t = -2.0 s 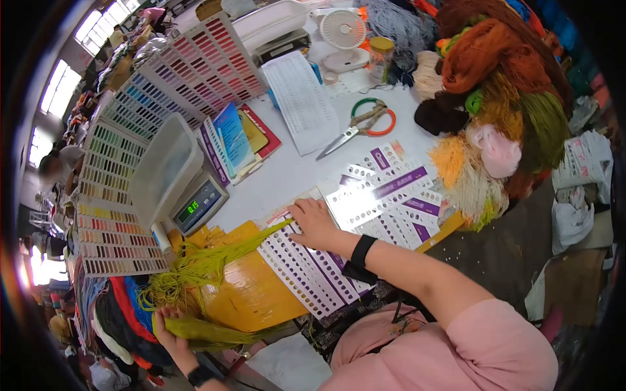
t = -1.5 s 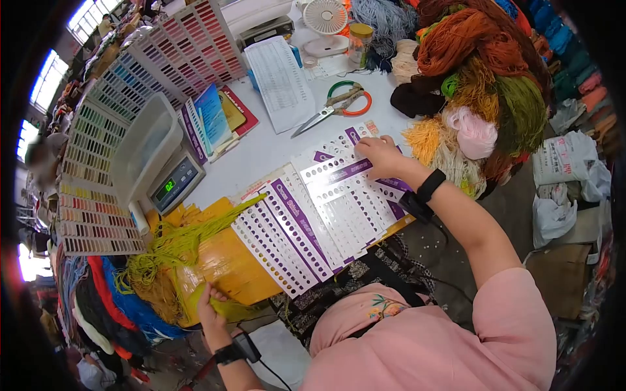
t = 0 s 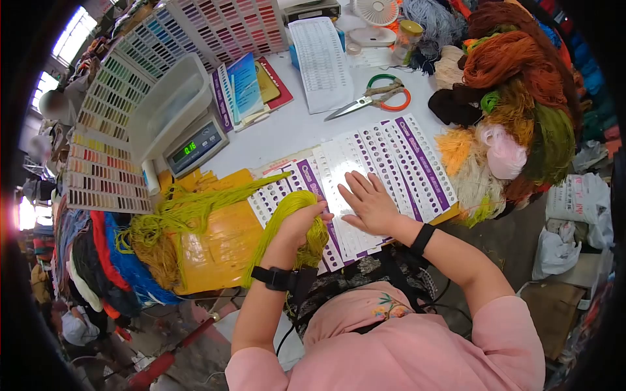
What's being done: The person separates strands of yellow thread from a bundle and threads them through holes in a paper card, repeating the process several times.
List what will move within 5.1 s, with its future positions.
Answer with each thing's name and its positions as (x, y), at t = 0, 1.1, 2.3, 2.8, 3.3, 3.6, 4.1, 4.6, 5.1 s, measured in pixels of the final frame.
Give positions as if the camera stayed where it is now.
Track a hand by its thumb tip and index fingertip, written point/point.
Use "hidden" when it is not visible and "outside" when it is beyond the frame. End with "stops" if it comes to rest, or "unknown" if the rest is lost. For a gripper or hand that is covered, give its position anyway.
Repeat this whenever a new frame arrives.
yellow-green thread bundle: (293, 217) (285, 228) (226, 306) (243, 303) (261, 316) (271, 316) (266, 295) (269, 286) (269, 287)
stack of white and purple punched cards: (386, 181) (382, 182) (375, 186) stops
left hand: (325, 202)/(325, 200) (318, 208)/(319, 213) (217, 300)/(225, 302) (238, 291)/(254, 279) (245, 305)/(276, 275) (256, 306)/(289, 276) (280, 280)/(293, 263) (278, 268)/(293, 258) (269, 269)/(292, 256)
right hand: (347, 216)/(345, 185) (345, 232)/(334, 205) (366, 211)/(359, 183) (361, 214)/(353, 189) (282, 299)/(281, 301) (295, 305)/(292, 304) (301, 280)/(298, 282) (301, 273)/(296, 274) (306, 267)/(303, 267)

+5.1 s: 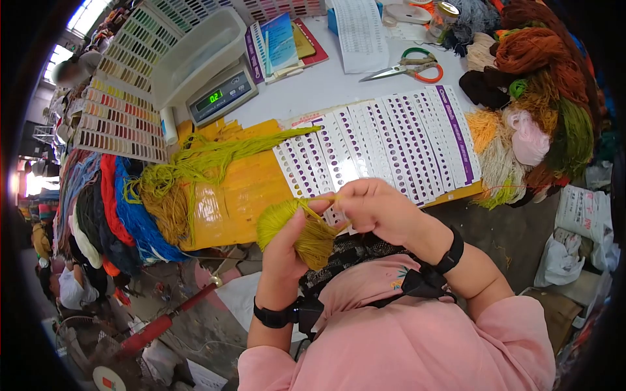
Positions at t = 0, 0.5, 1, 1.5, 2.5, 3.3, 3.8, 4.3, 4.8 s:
yellow-green thread bundle: (295, 230) (294, 226) (293, 226) (298, 231) (294, 235) (296, 236) (290, 232) (270, 240) (225, 268)
length of yellow-green strands: hidden hidden hidden (328, 197) (322, 197) (320, 197) (310, 198) (300, 238) (387, 165)
left hand: (299, 207)/(325, 196) (308, 206)/(320, 194) (304, 204)/(316, 193) (287, 209)/(320, 196) (271, 216)/(311, 203) (273, 215)/(313, 195) (292, 214)/(309, 191) (287, 227)/(296, 234) (170, 276)/(172, 279)
right hand: (342, 207)/(338, 207) (330, 209)/(322, 213) (321, 217)/(317, 218) (334, 208)/(328, 209) (331, 207)/(322, 208) (312, 214)/(302, 209) (306, 210)/(299, 208) (332, 237)/(333, 241) (503, 88)/(503, 96)

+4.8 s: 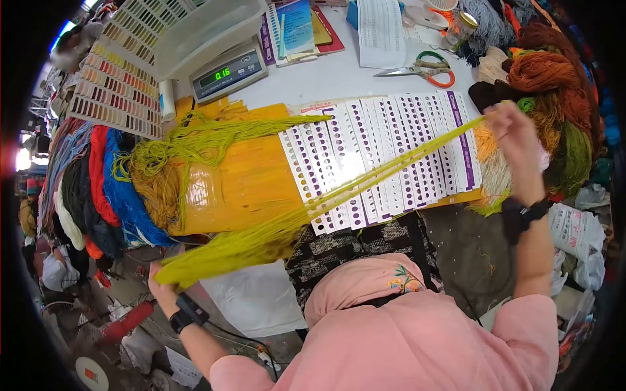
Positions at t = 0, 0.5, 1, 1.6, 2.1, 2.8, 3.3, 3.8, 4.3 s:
yellow-green thread bundle: (215, 256) (263, 155) (311, 125) (314, 120) (308, 120) (313, 125) (164, 183) (285, 195) (301, 212)
length of yellow-green strands: (401, 163) (458, 100) (436, 97) (432, 96) (425, 100) (423, 105) (263, 107) (249, 120) (249, 120)
white punched paper card: hidden (348, 159) (348, 159) (360, 152) (360, 150) (363, 155) (346, 161) (331, 163) hidden
left hand: (156, 263)/(158, 266) (261, 110)/(271, 108) (337, 111)/(338, 113) (345, 112)/(346, 118) (331, 104)/(331, 111) (337, 113)/(335, 118) (124, 129)/(132, 128) (267, 164)/(301, 153) (283, 183)/(325, 169)
right hand: (519, 104)/(518, 112) (386, 103)/(384, 103) (361, 122)/(368, 109) (349, 128)/(352, 104) (352, 126)/(356, 107) (354, 119)/(356, 104) (345, 124)/(349, 108) (337, 158)/(337, 155) (329, 190)/(326, 196)

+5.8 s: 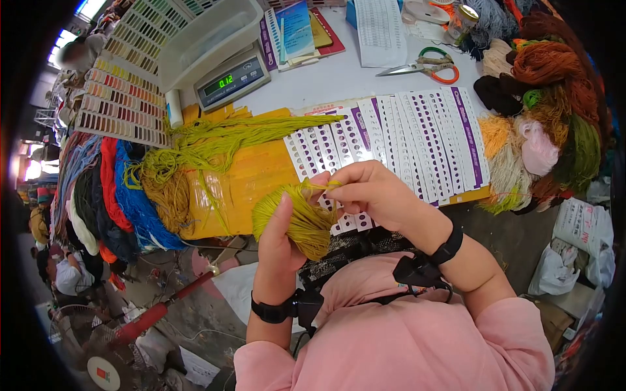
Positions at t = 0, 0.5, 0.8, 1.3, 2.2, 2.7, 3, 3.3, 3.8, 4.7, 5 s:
yellow-green thread bundle: (296, 219) (301, 219) (300, 221) (302, 222) (300, 224) (296, 222) (294, 217) (294, 218) (278, 226) (238, 192) (334, 129)
length of yellow-green strands: (323, 185) (328, 179) (330, 179) (326, 182) (326, 181) (324, 179) (322, 176) (320, 179) (327, 201) (498, 108) (450, 107)
left hand: (282, 193)/(319, 176) (287, 200)/(319, 173) (287, 199)/(320, 173) (287, 202)/(320, 172) (286, 201)/(318, 174) (290, 199)/(312, 174) (295, 193)/(306, 177) (294, 193)/(308, 177) (292, 204)/(306, 206) (207, 145)/(223, 134) (355, 107)/(358, 108)
right hand: (335, 190)/(329, 193) (321, 192)/(314, 195) (332, 186)/(329, 191) (316, 196)/(315, 201) (317, 198)/(312, 201) (316, 197)/(313, 200) (317, 192)/(306, 190) (307, 193)/(301, 193) (333, 212)/(339, 217) (451, 75)/(445, 74) (376, 110)/(379, 106)

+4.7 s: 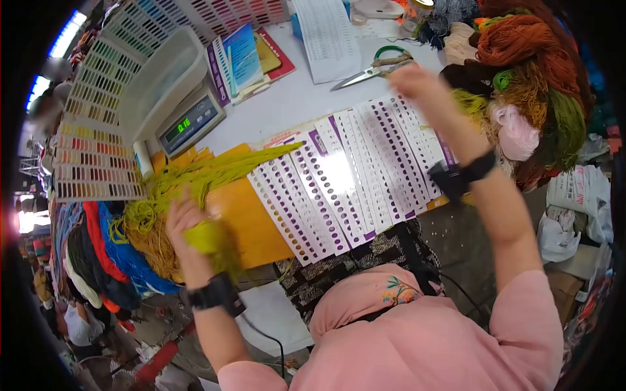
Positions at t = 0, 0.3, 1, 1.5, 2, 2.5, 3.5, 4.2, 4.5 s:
yellow-green thread bundle: (210, 242) (291, 161) (298, 151) (284, 159) (280, 161) (298, 160) (230, 250) (274, 259) (268, 265)
length of yellow-green strands: (465, 105) (413, 111) (410, 109) (397, 116) (398, 118) (390, 119) (229, 167) stops
white punched paper card: (315, 192) (315, 192) (343, 181) (337, 186) (337, 184) (341, 182) (323, 196) (308, 192) hidden
left hand: (173, 202)/(184, 189) (309, 134)/(313, 133) (325, 133)/(326, 142) (311, 137)/(315, 143) (295, 139)/(295, 146) (320, 146)/(322, 149) (205, 222)/(229, 206) (248, 239)/(291, 212) (254, 241)/(284, 216)
right hand: (405, 80)/(399, 80) (332, 131)/(336, 126) (336, 138)/(341, 124) (318, 155)/(316, 132) (322, 150)/(322, 130) (331, 137)/(326, 126) (313, 164)/(312, 148) (288, 232)/(293, 240) (295, 234)/(295, 242)

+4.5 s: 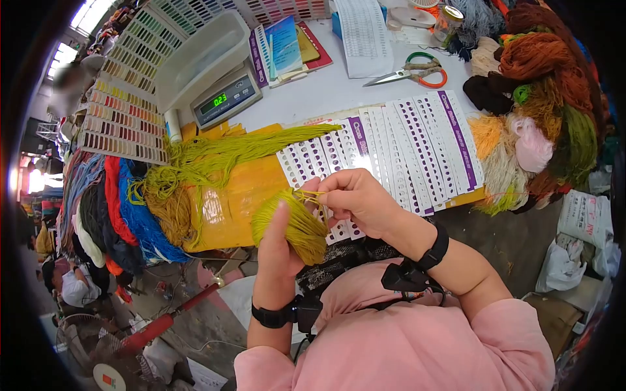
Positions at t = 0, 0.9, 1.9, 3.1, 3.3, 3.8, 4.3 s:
length of yellow-green strands: (311, 195) (313, 187) (319, 190) (322, 184) (324, 191) (320, 189) (329, 211)
left hand: (283, 198)/(313, 182) (286, 198)/(315, 180) (297, 203)/(314, 189) (275, 197)/(307, 185) (278, 196)/(313, 184) (296, 197)/(309, 190) (291, 204)/(300, 222)
right hand: (323, 196)/(322, 204) (321, 190)/(322, 201) (323, 201)/(334, 210) (330, 192)/(326, 194) (317, 204)/(310, 204) (315, 206)/(308, 203) (343, 213)/(342, 214)

